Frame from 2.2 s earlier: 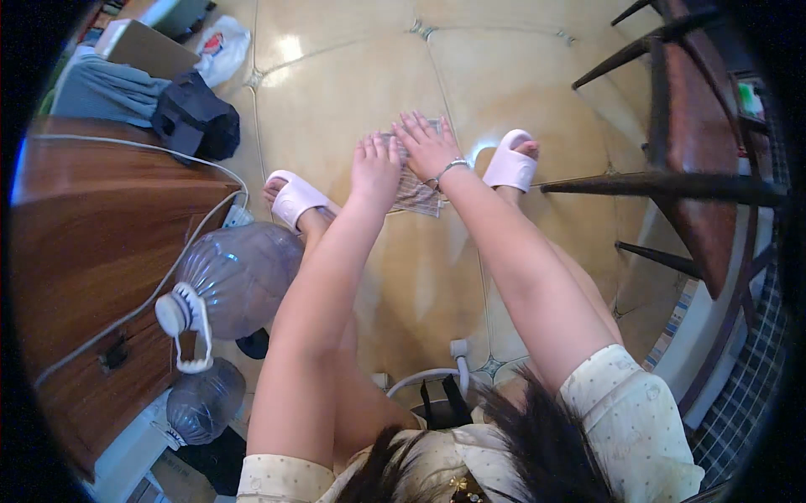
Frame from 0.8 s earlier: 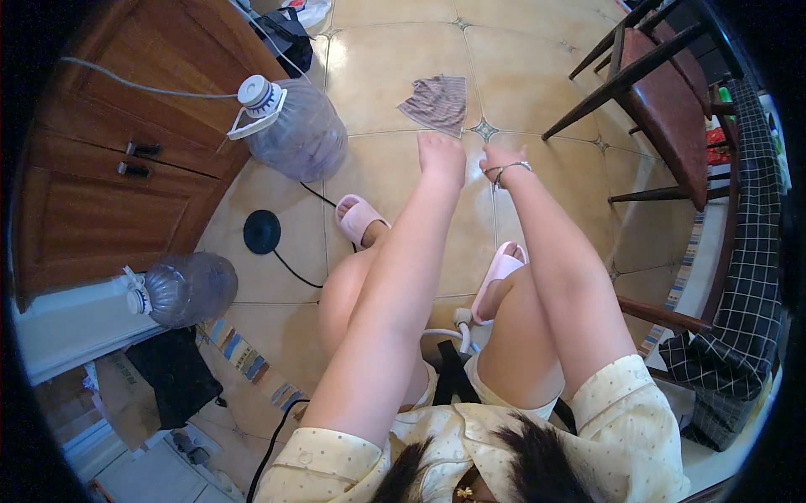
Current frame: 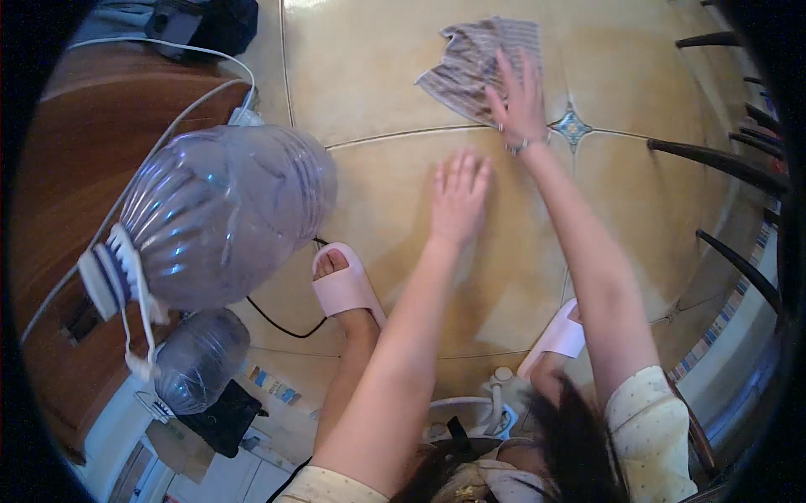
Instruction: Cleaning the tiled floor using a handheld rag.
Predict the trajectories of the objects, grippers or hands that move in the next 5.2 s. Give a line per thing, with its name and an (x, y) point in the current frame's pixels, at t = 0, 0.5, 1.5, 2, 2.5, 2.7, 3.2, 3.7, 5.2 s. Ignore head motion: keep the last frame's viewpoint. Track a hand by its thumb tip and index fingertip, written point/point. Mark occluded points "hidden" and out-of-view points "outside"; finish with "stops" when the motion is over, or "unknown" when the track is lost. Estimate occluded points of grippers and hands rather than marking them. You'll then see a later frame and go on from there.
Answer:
striped grey-brown rag: (485, 72) (399, 70) (555, 248) (508, 279) (579, 231) (600, 184) (527, 88) (469, 227) (617, 186)
left hand: (473, 192)/(478, 159) (451, 211)/(459, 199) (473, 247)/(484, 245) (496, 275)/(513, 265) (575, 224)/(597, 204) (593, 175)/(613, 156) (483, 84)/(513, 53) (447, 249)/(458, 201) (591, 172)/(621, 159)
right hand: (487, 88)/(500, 51) (363, 78)/(351, 57) (516, 244)/(530, 216) (475, 301)/(479, 278) (553, 233)/(573, 209) (569, 183)/(591, 160) (478, 109)/(487, 73) (442, 264)/(446, 225) (577, 176)/(593, 154)

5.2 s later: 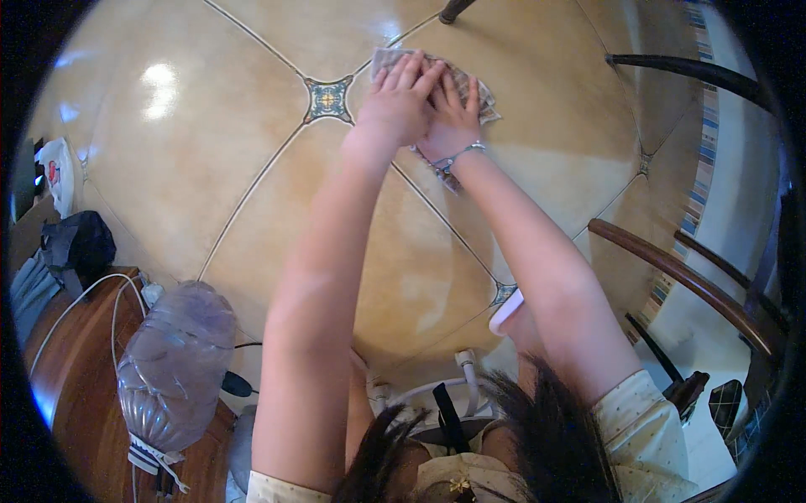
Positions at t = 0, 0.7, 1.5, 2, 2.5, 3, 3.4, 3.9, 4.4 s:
striped grey-brown rag: (435, 107) (357, 228) (454, 261) (502, 199) (531, 114) (578, 115) (556, 189) (472, 261) (457, 275)
left hand: (412, 108)/(435, 64) (349, 258)/(345, 208) (455, 290)/(457, 240) (514, 213)/(515, 162) (541, 132)/(538, 85) (587, 123)/(587, 88) (562, 207)/(574, 170) (482, 287)/(476, 243) (468, 303)/(454, 259)
right hand: (405, 122)/(406, 85) (356, 262)/(344, 231) (445, 286)/(438, 259) (482, 220)/(487, 182) (512, 135)/(518, 93) (554, 120)/(569, 88) (527, 198)/(554, 168) (462, 290)/(459, 258) (451, 302)/(439, 276)

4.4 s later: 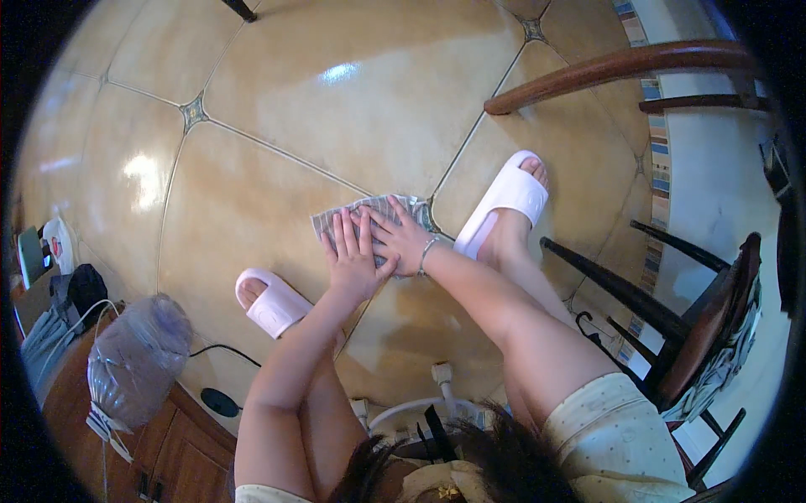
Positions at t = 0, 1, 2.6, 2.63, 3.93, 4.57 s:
striped grey-brown rag: (374, 230) (362, 131) (395, 288) (396, 290) (387, 222) (386, 239)
left hand: (395, 256)/(359, 212) (388, 155)/(359, 102) (406, 307)/(388, 267) (408, 308)/(391, 267) (400, 231)/(376, 187) (400, 253)/(372, 211)
right hand: (384, 264)/(360, 239) (368, 167)/(345, 128) (389, 312)/(373, 278) (390, 312)/(374, 278) (380, 241)/(363, 205) (377, 258)/(360, 228)

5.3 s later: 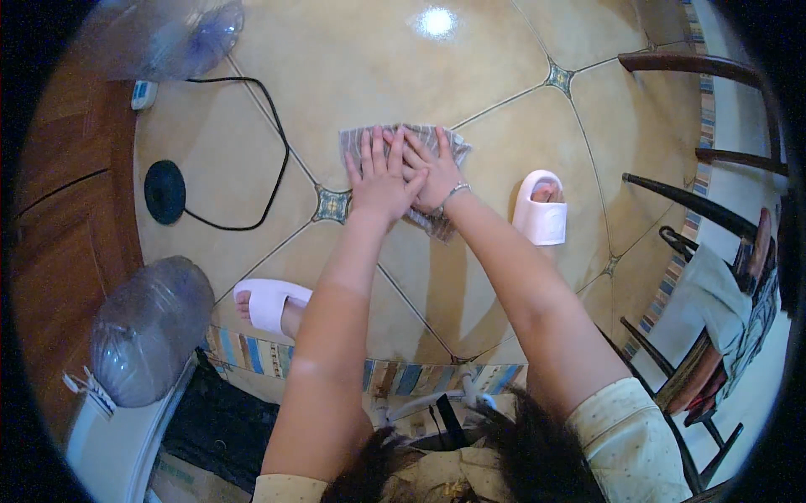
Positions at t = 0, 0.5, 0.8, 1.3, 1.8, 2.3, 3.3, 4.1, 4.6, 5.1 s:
striped grey-brown rag: (405, 170) (402, 96) (363, 88) (342, 129) (362, 207) (427, 305) (553, 180) (547, 149) (469, 208) (433, 285)
right hand: (402, 189)/(386, 157) (392, 107)/(373, 74) (345, 95)/(331, 65) (331, 137)/(317, 110) (348, 223)/(341, 187) (415, 324)/(417, 294) unknown

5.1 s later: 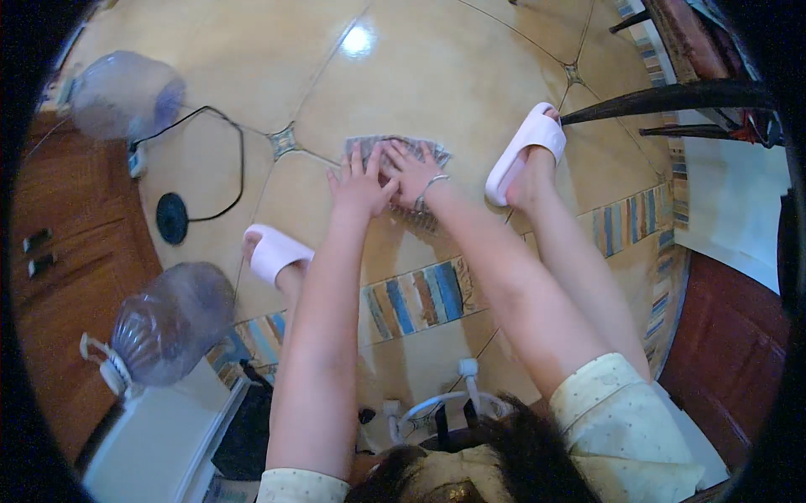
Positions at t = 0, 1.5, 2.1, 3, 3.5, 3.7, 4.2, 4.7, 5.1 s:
striped grey-brown rag: (397, 174) (402, 184) (402, 184) (384, 164) (338, 183) (314, 247) (241, 177) (231, 146) (315, 201)
left hand: (396, 186)/(373, 149) (433, 346)/(409, 299) (381, 287)/(374, 268) (386, 197)/(373, 161) (350, 230)/(333, 194) (343, 299)/(320, 264) (264, 199)/(240, 182) (249, 168)/(230, 150) (333, 221)/(310, 194)
right hand: (390, 194)/(376, 160) (480, 285)/(465, 242) (451, 232)/(441, 217) (398, 183)/(392, 154) (359, 215)/(339, 187) (343, 275)/(320, 254) (260, 194)/(240, 175) (251, 153)/(237, 130) (337, 202)/(318, 176)

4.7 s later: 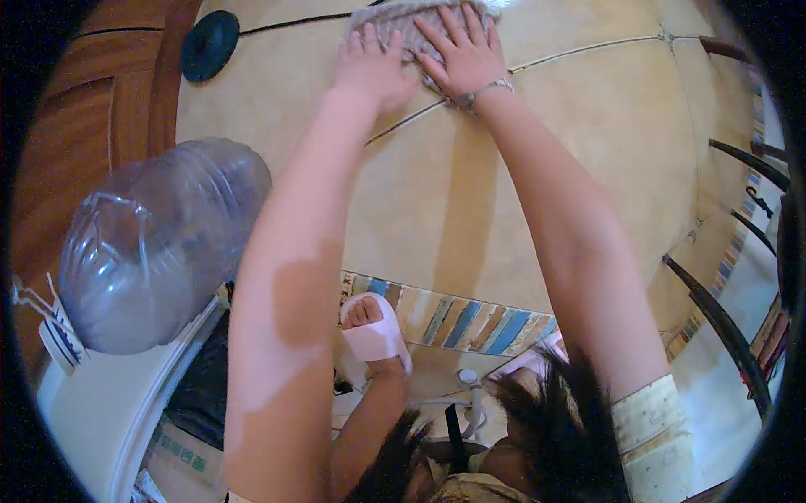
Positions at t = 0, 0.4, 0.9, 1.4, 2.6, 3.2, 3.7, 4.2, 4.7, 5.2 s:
striped grey-brown rag: (422, 35) (484, 190) (454, 317) (380, 258) (409, 160) (461, 297) (496, 316) (497, 296) (446, 196) (459, 115)
left hand: (405, 72)/(390, 30) (462, 208)/(459, 160) (437, 333)/(439, 307) (389, 278)/(363, 248) (418, 183)/(395, 140) (447, 306)/(443, 274) (467, 318)/(480, 294) (466, 294)/(474, 265) (425, 209)/(411, 164) (405, 140)/(408, 93)
right hand: (420, 57)/(422, 16) (477, 188)/(483, 151) (448, 330)/(444, 306) (385, 273)/(365, 247) (412, 164)/(407, 129) (457, 304)/(456, 277) (487, 324)/(497, 299) (475, 303)/(488, 270) (427, 215)/(427, 171) (440, 139)/(443, 91)

